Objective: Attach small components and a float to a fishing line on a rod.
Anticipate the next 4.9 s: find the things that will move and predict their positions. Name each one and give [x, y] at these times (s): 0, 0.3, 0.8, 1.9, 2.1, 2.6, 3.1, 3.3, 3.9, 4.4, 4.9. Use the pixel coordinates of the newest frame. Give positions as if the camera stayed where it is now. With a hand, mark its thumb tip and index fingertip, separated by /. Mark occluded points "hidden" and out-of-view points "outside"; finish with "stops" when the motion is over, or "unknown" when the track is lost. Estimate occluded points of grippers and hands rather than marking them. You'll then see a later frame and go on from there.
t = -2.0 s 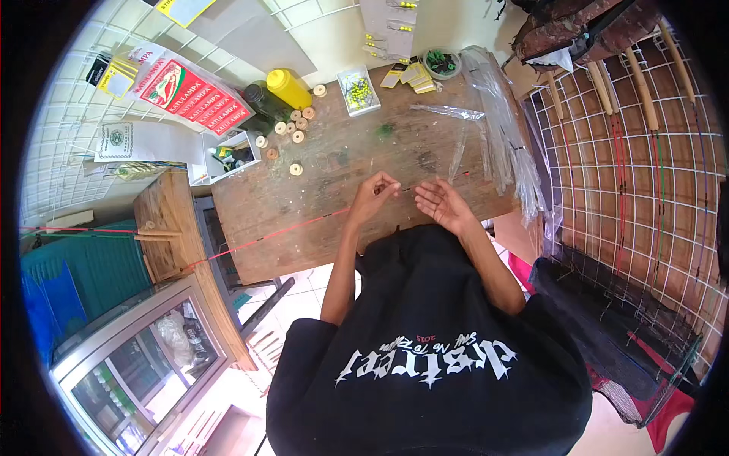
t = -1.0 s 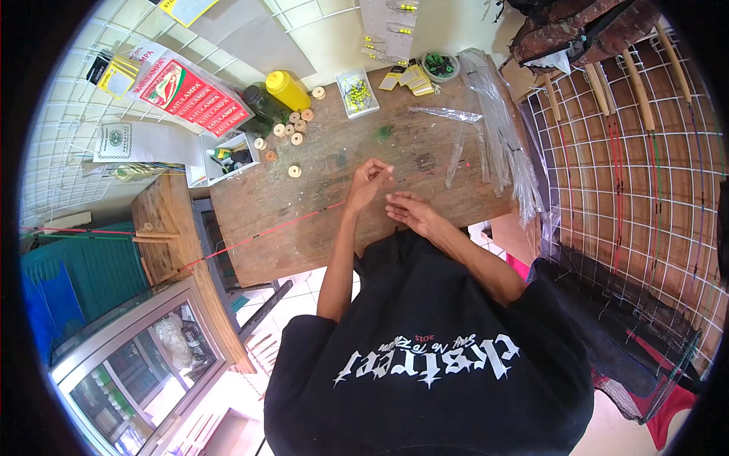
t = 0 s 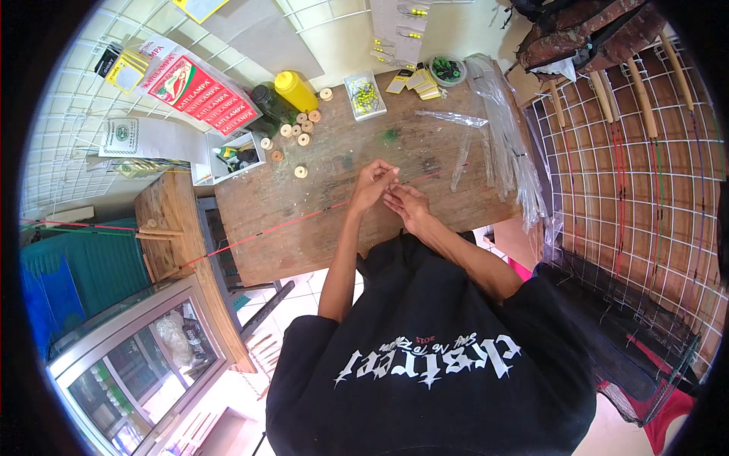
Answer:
left hand: [397, 169]/[394, 172] [396, 170]/[393, 170] [386, 172]/[383, 174] [387, 178]/[381, 178] [386, 175]/[380, 176] [386, 173]/[381, 173] [387, 175]/[382, 175] [408, 167]/[402, 155] [419, 190]/[416, 188] stops
right hand: [393, 187]/[392, 187] [395, 186]/[393, 187] [401, 187]/[403, 186] [428, 184]/[431, 183] [426, 187]/[431, 178] [421, 187]/[437, 180] [490, 174]/[493, 171] [457, 188]/[462, 180] [459, 183]/[459, 175] [422, 192]/[419, 187] [430, 183]/[432, 154]

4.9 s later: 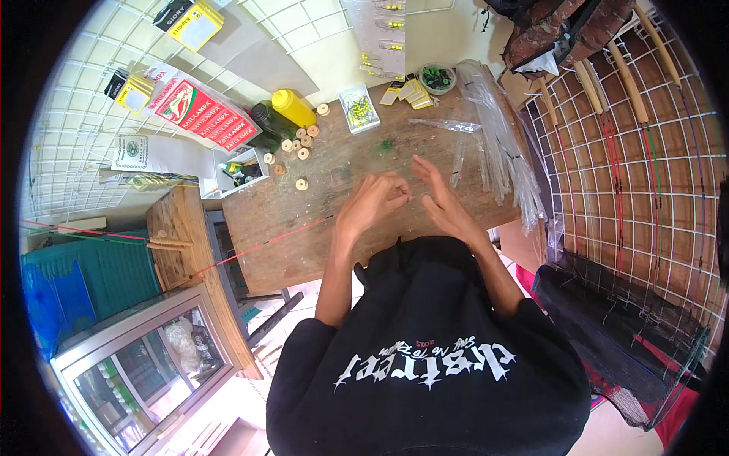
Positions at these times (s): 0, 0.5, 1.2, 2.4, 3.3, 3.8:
left hand: [408, 197]/[405, 191] [410, 203]/[406, 198] [392, 194]/[391, 188] [381, 207]/[378, 201] [383, 209]/[381, 201] [390, 198]/[387, 194]
right hand: [420, 189]/[421, 161] [419, 197]/[423, 200] [443, 183]/[447, 181] [417, 191]/[416, 184] [411, 196]/[409, 188] [412, 204]/[412, 193]

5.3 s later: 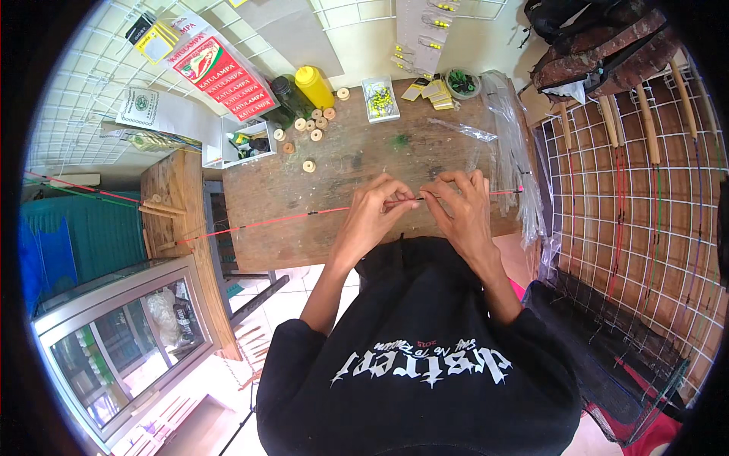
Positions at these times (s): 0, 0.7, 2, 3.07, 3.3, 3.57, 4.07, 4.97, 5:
left hand: [415, 201]/[409, 196] [408, 196]/[405, 190] [369, 194]/[365, 193] [367, 199]/[365, 196] [370, 195]/[372, 184] [376, 198]/[378, 190] [390, 208]/[385, 193] [397, 205]/[397, 195] [397, 205]/[397, 195]
right hand: [430, 198]/[431, 190] [429, 198]/[429, 189] [414, 197]/[415, 190] [377, 200]/[382, 194] [382, 204]/[386, 196] [386, 203]/[388, 195] [395, 196]/[398, 189] [444, 135]/[444, 132] [448, 133]/[447, 130]

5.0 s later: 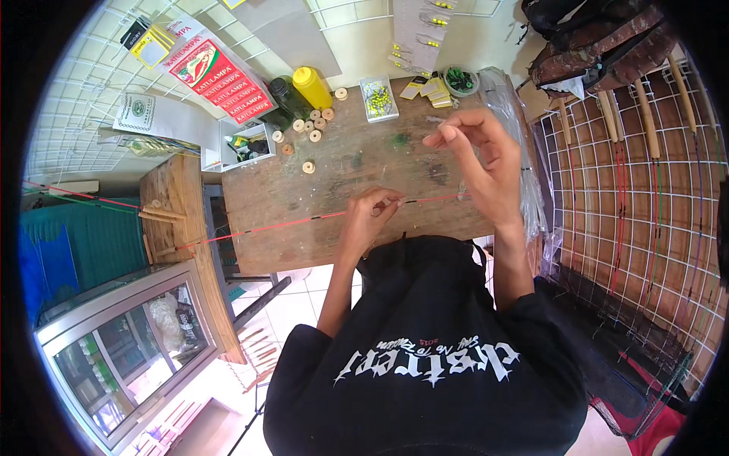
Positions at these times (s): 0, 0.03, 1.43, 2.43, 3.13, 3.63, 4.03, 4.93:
red fishing rod with line: [326, 215] [326, 216] [327, 207] [322, 207] [315, 208] [338, 193] [340, 188] [340, 196]
left hand: [397, 205]/[398, 195] [397, 205]/[398, 195] [430, 172]/[429, 168] [408, 169]/[410, 163] [384, 164]/[384, 160] [374, 170]/[368, 165] [357, 166]/[352, 160] [377, 154]/[376, 155]
right hand: [444, 134]/[443, 131] [448, 132]/[447, 129] [437, 195]/[437, 180] [416, 193]/[417, 186] [414, 192]/[414, 186] [423, 180]/[423, 169] [432, 177]/[428, 166] [426, 180]/[428, 171]

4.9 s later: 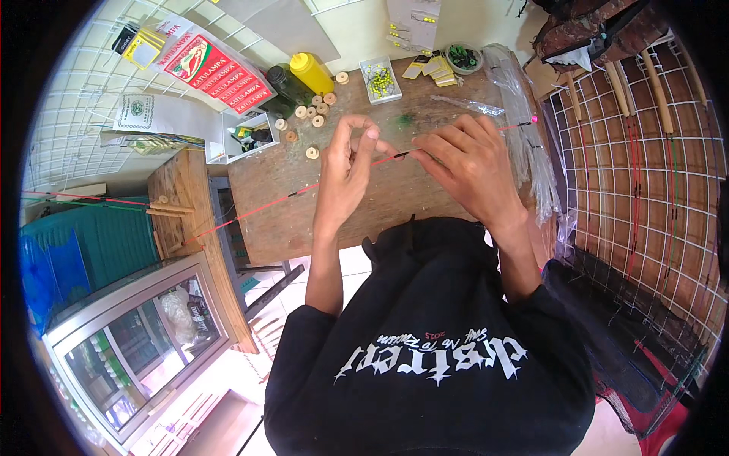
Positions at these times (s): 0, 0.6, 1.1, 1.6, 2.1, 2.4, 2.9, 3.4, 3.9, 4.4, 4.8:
red fishing rod with line: [339, 177] [328, 187] [326, 189] [326, 188] [327, 189] [326, 189] [330, 192] [328, 197] [328, 190] stops
left hand: [375, 131]/[375, 133] [383, 145]/[379, 142] [389, 149]/[383, 147] [391, 150]/[387, 146] [394, 153]/[388, 148] [398, 153]/[392, 149] [415, 167]/[410, 166] [414, 172]/[408, 171] [396, 161]/[392, 162] [402, 132]/[403, 135] [437, 128]/[437, 130]
right hand: [428, 155]/[429, 147] [420, 151]/[416, 137] [422, 158]/[421, 140] [422, 156]/[422, 136] [423, 157]/[424, 140] [433, 149]/[428, 138] [452, 168]/[451, 164] [434, 173]/[434, 171] [428, 170]/[433, 167] [424, 169]/[437, 169] [429, 163]/[440, 166]

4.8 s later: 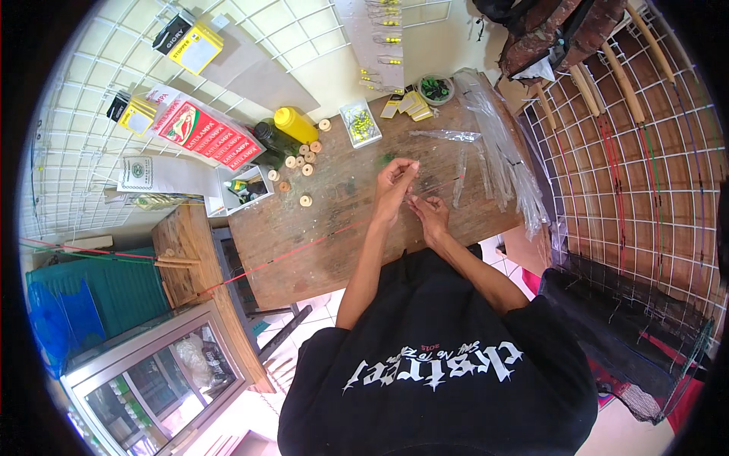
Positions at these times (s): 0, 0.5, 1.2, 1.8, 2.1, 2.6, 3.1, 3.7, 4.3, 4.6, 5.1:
left hand: [416, 166]/[417, 167] [444, 153]/[442, 155] [447, 153]/[446, 156] [409, 188]/[411, 189] [412, 181]/[413, 191] [422, 186]/[419, 193] stops
right hand: [416, 197]/[427, 198] [417, 196]/[416, 193] [410, 199]/[408, 193] [414, 192]/[412, 190] [415, 194]/[413, 191] [415, 199]/[414, 195] [453, 199]/[449, 197] [399, 218]/[399, 215] [481, 211]/[477, 215] [496, 191]/[490, 196] [428, 192]/[429, 189]

